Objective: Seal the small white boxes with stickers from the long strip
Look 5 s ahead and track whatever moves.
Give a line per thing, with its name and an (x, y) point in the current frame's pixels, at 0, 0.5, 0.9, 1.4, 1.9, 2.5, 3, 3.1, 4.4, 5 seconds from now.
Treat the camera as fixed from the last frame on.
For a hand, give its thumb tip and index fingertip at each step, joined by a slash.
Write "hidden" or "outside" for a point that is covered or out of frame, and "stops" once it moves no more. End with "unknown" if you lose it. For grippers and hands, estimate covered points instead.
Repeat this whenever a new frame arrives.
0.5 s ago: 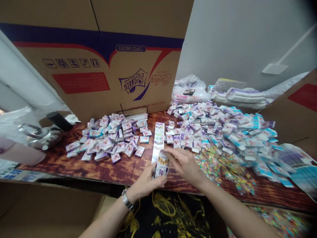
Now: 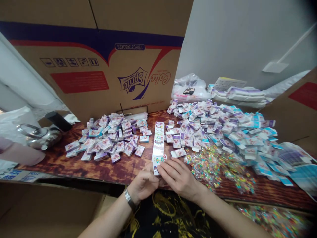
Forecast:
long printed sticker strip: (158, 164) (165, 165) (166, 169) (205, 154) (188, 163) (188, 160) (186, 159) (186, 159) (169, 166) hidden
small white and purple box: (179, 153) (179, 153) (179, 153) (182, 152) (182, 173) (182, 177) (177, 180) (175, 179) (165, 171) (165, 167)
left hand: (164, 177)/(166, 167) (164, 167)/(167, 163) (166, 173)/(168, 165) (182, 158)/(186, 155) (179, 169)/(184, 165) (171, 176)/(178, 170) (167, 182)/(174, 173) (166, 182)/(173, 172) (161, 175)/(166, 163) (162, 174)/(166, 161)
right hand: (166, 178)/(157, 171) (166, 167)/(166, 162) (170, 171)/(170, 175) (204, 155)/(203, 158) (189, 165)/(186, 157) (190, 161)/(189, 158) (187, 161)/(188, 159) (187, 161)/(188, 158) (174, 170)/(170, 170) (172, 171)/(168, 166)

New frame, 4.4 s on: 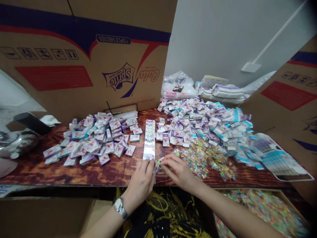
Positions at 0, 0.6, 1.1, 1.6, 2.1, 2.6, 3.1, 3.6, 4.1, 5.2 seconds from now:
long printed sticker strip: hidden hidden hidden hidden hidden (149, 153) (149, 153) (149, 153) (142, 170) (152, 164)
left hand: (152, 172)/(157, 160) (153, 171)/(156, 159) (154, 174)/(160, 161) (154, 173)/(155, 158) (154, 172)/(155, 156) (124, 131)/(119, 115) (152, 173)/(153, 162) (153, 174)/(154, 163) (142, 154)/(148, 155) (150, 163)/(156, 161)
right hand: (164, 167)/(160, 166) (162, 168)/(158, 163) (162, 166)/(160, 156) (160, 164)/(159, 161) (161, 170)/(155, 161) (155, 143)/(152, 135) (148, 151)/(148, 140) (149, 147)/(148, 143) (157, 180)/(146, 181) (155, 165)/(153, 160)

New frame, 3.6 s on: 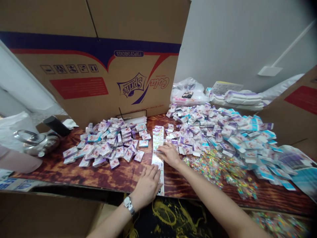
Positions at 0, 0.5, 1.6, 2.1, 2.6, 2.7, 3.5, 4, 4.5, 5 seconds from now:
long printed sticker strip: (158, 160) (152, 178) (162, 173) (163, 175) (168, 173) (169, 172) (176, 170) (175, 172) (166, 170) (164, 172)
small white and purple box: (183, 149) (183, 149) (183, 149) (183, 149) (185, 147) (185, 147) (159, 171) (158, 174) stops
left hand: (162, 183)/(163, 171) (152, 162)/(157, 163) (160, 171)/(165, 169) (163, 178)/(165, 176) (174, 178)/(176, 175) (175, 176)/(176, 168) (160, 173)/(157, 159) (161, 178)/(158, 164) (158, 179)/(160, 165) (159, 182)/(163, 166)
right hand: (158, 154)/(157, 150) (167, 190)/(156, 191) (165, 174)/(163, 169) (167, 176)/(167, 179) (187, 151)/(187, 152) (186, 149)/(186, 151) (181, 171)/(181, 174) (177, 173)/(178, 171) (175, 174)/(169, 173) (173, 182)/(165, 182)

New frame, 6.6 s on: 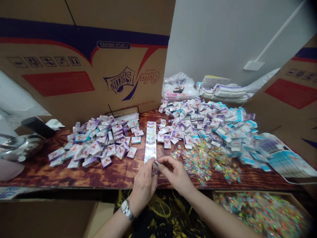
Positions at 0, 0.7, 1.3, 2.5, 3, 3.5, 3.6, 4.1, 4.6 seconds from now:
long printed sticker strip: hidden hidden (150, 154) (152, 164) (147, 165) (153, 165) (155, 164) (184, 144) (175, 156)
left hand: (153, 173)/(154, 158) (153, 171)/(147, 154) (138, 148)/(139, 137) (155, 171)/(158, 173) (151, 174)/(154, 166) (155, 169)/(158, 162) (154, 169)/(156, 161) (174, 150)/(173, 141) (171, 147)/(172, 146)
right hand: (160, 165)/(157, 162) (155, 174)/(149, 162) (153, 147)/(151, 136) (159, 152)/(152, 148) (156, 176)/(149, 171) (156, 164)/(154, 158) (156, 165)/(154, 162) (186, 146)/(184, 148) (177, 155)/(176, 155)

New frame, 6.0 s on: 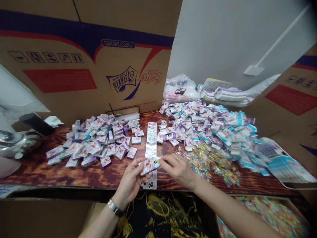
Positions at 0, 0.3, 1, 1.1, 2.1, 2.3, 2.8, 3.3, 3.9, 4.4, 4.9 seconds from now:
long printed sticker strip: hidden hidden hidden hidden hidden hidden hidden (150, 156) (151, 156) (152, 168) (149, 164)
small white and purple box: (149, 167) (151, 168) (154, 167) (154, 167) (157, 167) (156, 167) (154, 164) hidden hidden hidden hidden
left hand: (147, 164)/(146, 160) (149, 165)/(149, 161) (151, 174)/(154, 159) (151, 173)/(154, 158) (153, 172)/(158, 161) (153, 172)/(155, 157) (152, 171)/(152, 155) (125, 134)/(121, 121) (153, 167)/(155, 165) (147, 160)/(155, 166) (153, 177)/(155, 165)
right hand: (165, 164)/(158, 163) (164, 172)/(156, 171) (158, 164)/(161, 162) (158, 164)/(160, 163) (161, 166)/(157, 164) (160, 163)/(158, 161) (160, 171)/(154, 159) (154, 146)/(152, 136) (154, 148)/(151, 146) (159, 161)/(152, 157) (158, 176)/(149, 170)

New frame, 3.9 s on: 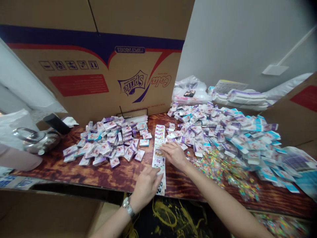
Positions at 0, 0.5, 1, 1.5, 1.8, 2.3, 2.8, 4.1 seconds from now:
long printed sticker strip: (159, 161) (161, 173) (158, 169) (163, 172) (161, 171) (170, 159) (177, 149) (176, 166)
small white and purple box: (169, 143) (169, 143) (169, 143) (169, 143) (169, 143) (171, 141) (174, 156) (160, 166)
left hand: (161, 173)/(163, 170) (156, 165)/(164, 171) (162, 183)/(164, 171) (161, 170)/(166, 166) (162, 174)/(165, 169) (169, 169)/(169, 165) (174, 163)/(172, 147) (162, 171)/(159, 159)
right hand: (162, 152)/(159, 149) (169, 166)/(162, 162) (167, 183)/(158, 176) (167, 171)/(164, 168) (166, 171)/(165, 173) (173, 142)/(172, 146) (177, 153)/(177, 156) (179, 165)/(180, 164)

